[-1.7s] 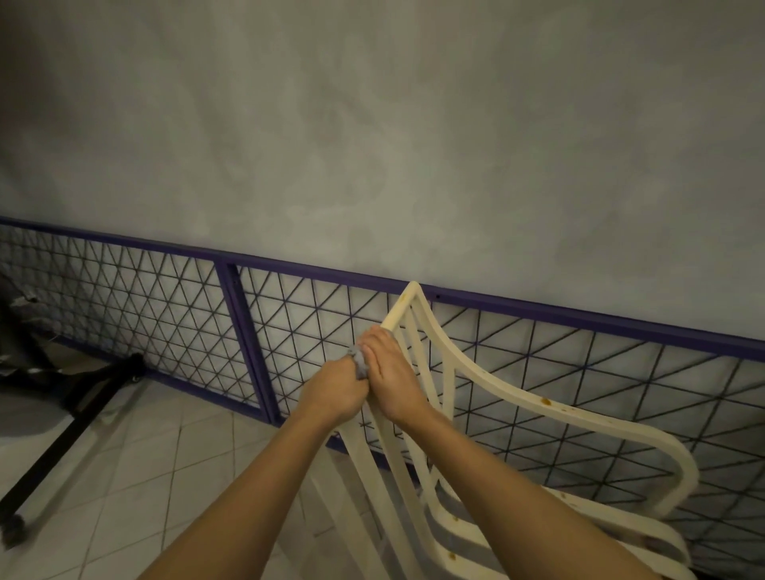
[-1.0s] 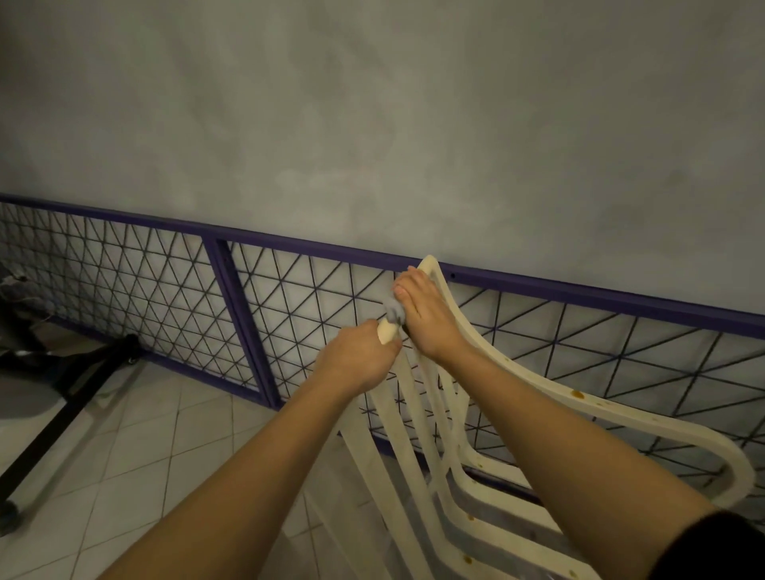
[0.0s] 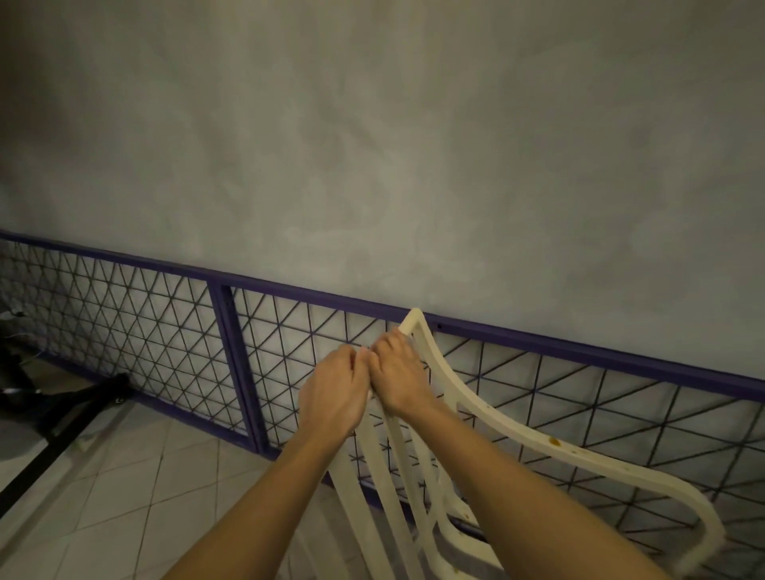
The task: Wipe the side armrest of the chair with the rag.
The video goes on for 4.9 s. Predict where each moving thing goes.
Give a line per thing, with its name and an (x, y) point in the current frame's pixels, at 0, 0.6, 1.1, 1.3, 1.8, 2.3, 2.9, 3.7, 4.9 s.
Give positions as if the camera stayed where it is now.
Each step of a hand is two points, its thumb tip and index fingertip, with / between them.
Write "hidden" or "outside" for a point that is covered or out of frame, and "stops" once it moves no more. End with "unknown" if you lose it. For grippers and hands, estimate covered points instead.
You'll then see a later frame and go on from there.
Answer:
blue-grey rag: (384, 366) (362, 422) (313, 510) (299, 541) outside outside outside outside outside
left hand: (363, 346)/(363, 365) (318, 411)/(328, 419) (254, 485)/(272, 486) (249, 522)/(269, 513) outside outside outside outside outside
right hand: (369, 351)/(369, 356) (291, 478)/(313, 400) (228, 571)/(256, 478) outside/(243, 511) outside outside outside outside outside

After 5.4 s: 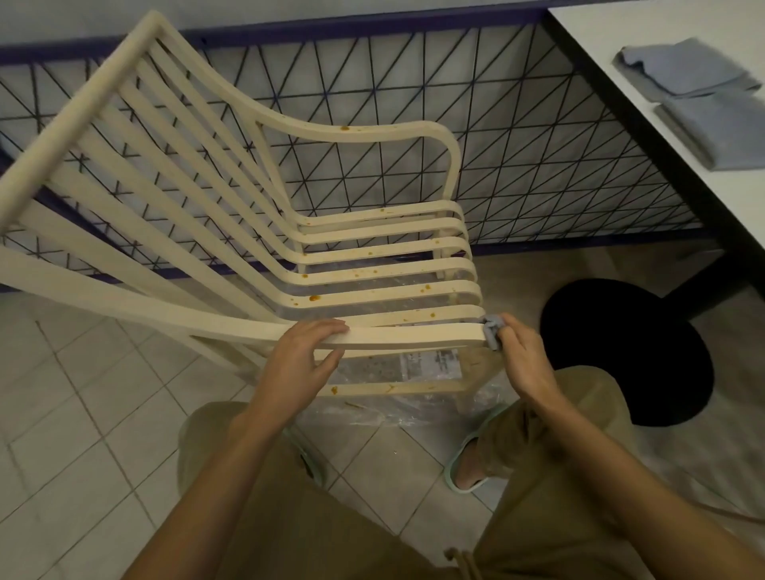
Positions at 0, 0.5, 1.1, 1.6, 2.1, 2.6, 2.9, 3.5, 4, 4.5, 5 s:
blue-grey rag: (493, 331) (380, 328) (252, 327) (121, 238) (69, 250) (179, 292) (244, 319) (136, 265) (220, 281) (282, 332) (299, 408)
left hand: (343, 349)/(347, 327) (331, 335)/(336, 320) (220, 344)/(224, 332) outside (25, 197)/outside (25, 209)/outside (32, 208)/outside (42, 213)/(21, 166) (36, 328)/(14, 305) (262, 328)/(264, 310) (294, 394)/(285, 374)
right hand: (500, 322)/(475, 325) (378, 325)/(383, 326) (245, 336)/(247, 314) (125, 244)/(94, 231) (70, 253)/(64, 264) (186, 282)/(166, 283) (241, 307)/(232, 313) (127, 249)/(119, 244) (225, 264)/(217, 262) (288, 313)/(276, 308) (319, 397)/(301, 382)

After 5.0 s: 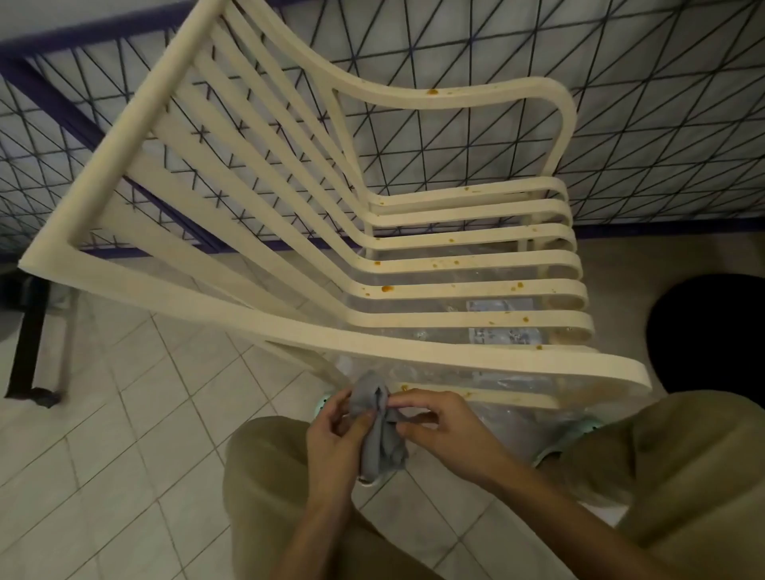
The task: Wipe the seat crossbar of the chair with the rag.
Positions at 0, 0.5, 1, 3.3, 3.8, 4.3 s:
blue-grey rag: (377, 428) (367, 371) (316, 314) (373, 343) (368, 343) (362, 343)
left hand: (370, 410)/(361, 386) (361, 360)/(366, 353) (338, 359)/(346, 349) (374, 365)/(375, 358) unknown
right hand: (399, 419)/(380, 400) (371, 387)/(362, 374) (326, 318)/(319, 304) (396, 362)/(398, 368) unknown

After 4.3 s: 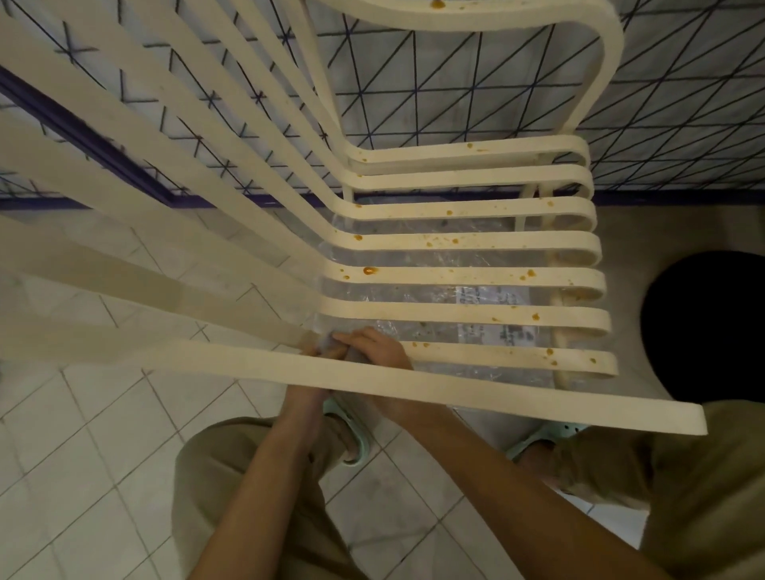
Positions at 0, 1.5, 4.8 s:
blue-grey rag: (341, 348) (318, 353) (434, 353)
left hand: (355, 343)/(347, 349) (309, 381)/(316, 375) (405, 412)/(394, 351)
right hand: (339, 352)/(338, 333) (309, 364)/(315, 348) (442, 361)/(443, 340)

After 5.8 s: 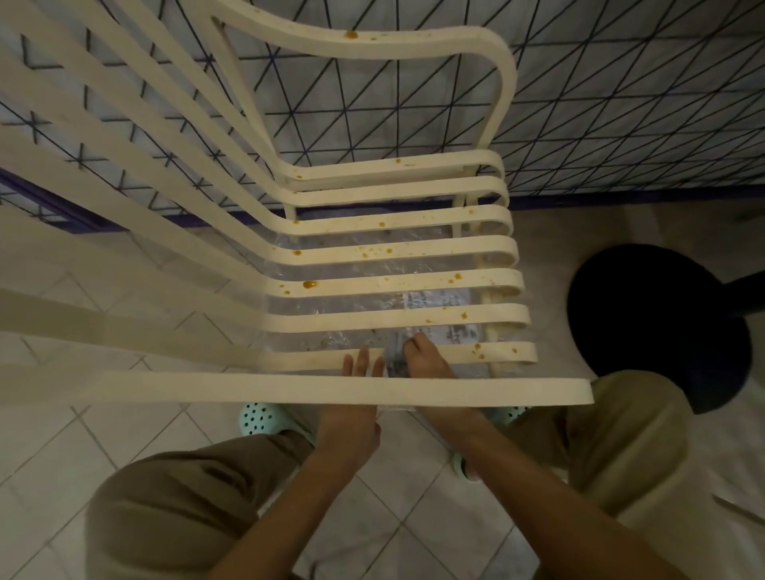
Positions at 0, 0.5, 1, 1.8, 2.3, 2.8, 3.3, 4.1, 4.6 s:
blue-grey rag: hidden hidden (447, 426) (568, 311) (471, 352) (529, 354) (501, 349) (479, 346) (418, 348)

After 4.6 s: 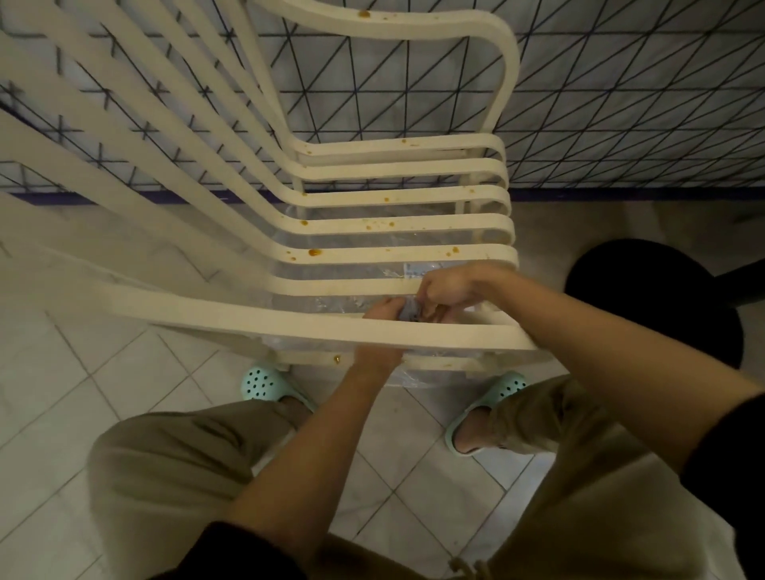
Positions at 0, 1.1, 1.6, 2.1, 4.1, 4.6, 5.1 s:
blue-grey rag: (411, 311) (402, 315) (392, 336) (379, 363) (411, 350) (381, 453) (370, 416)
left hand: (409, 316)/(408, 324) (389, 322)/(386, 320) unknown
right hand: (427, 312)/(415, 319) (422, 281)/(416, 288) (439, 268)/(431, 283) (454, 414)/(439, 409) (419, 341)/(407, 346) (398, 434)/(380, 426) (366, 429)/(356, 397)

